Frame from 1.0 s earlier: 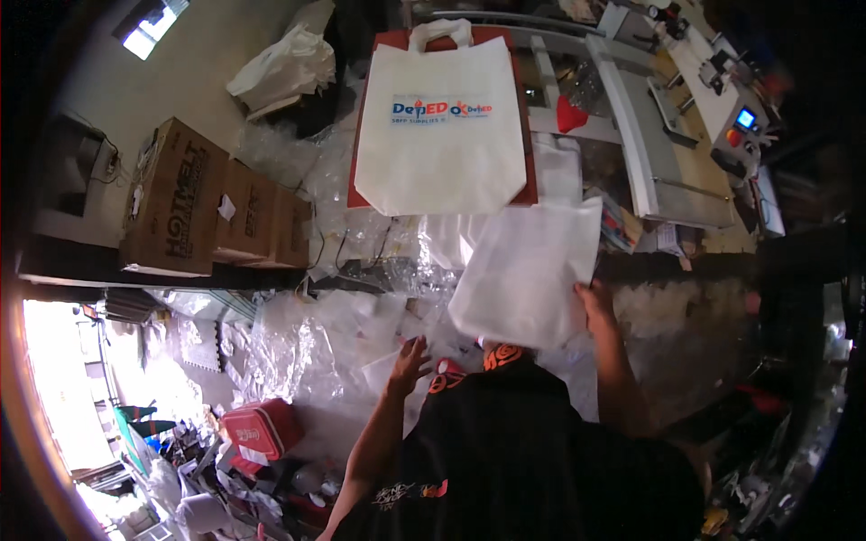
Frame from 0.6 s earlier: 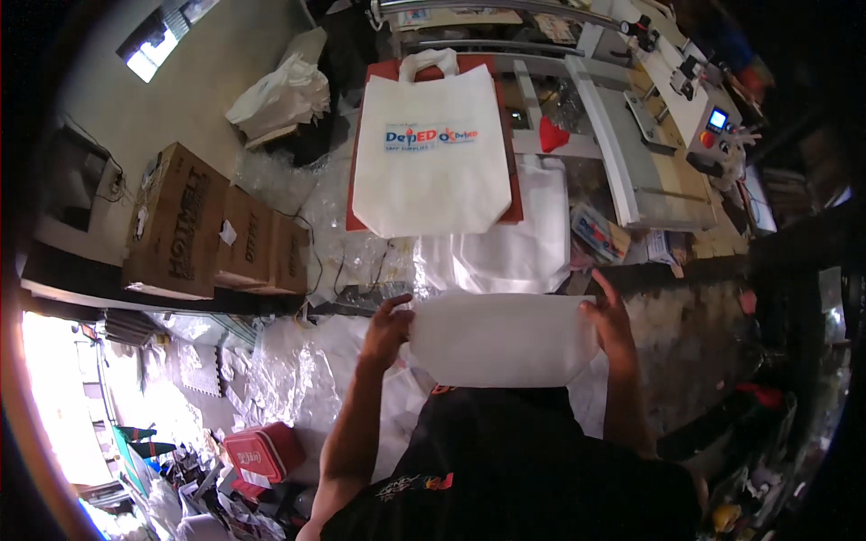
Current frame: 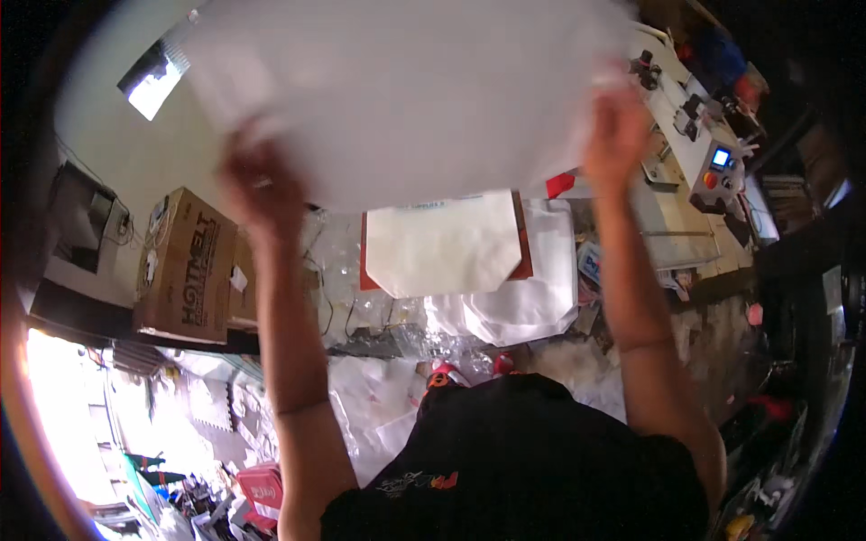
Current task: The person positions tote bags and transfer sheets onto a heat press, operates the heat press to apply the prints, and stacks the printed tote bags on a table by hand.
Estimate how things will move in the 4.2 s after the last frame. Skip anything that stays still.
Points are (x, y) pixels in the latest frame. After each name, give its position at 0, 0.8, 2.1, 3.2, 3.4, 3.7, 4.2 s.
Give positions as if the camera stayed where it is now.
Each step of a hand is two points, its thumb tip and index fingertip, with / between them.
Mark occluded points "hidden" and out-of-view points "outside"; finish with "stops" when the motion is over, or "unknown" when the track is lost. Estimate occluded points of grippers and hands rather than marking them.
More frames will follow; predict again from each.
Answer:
blank white tote bag: (422, 92) (455, 199) (548, 51) (495, 292) (495, 292) (495, 292) hidden
bunch of white tote bags with DepED print: (441, 233) hidden (324, 301) (477, 489) (524, 532) outside outside
left hand: (274, 165)/(272, 136) (386, 232)/(383, 222) (254, 326)/(249, 315) (430, 500)/(396, 497) outside outside outside
right hand: (589, 96)/(600, 73) (529, 211)/(530, 197) outside (439, 462)/(396, 459) outside outside unknown

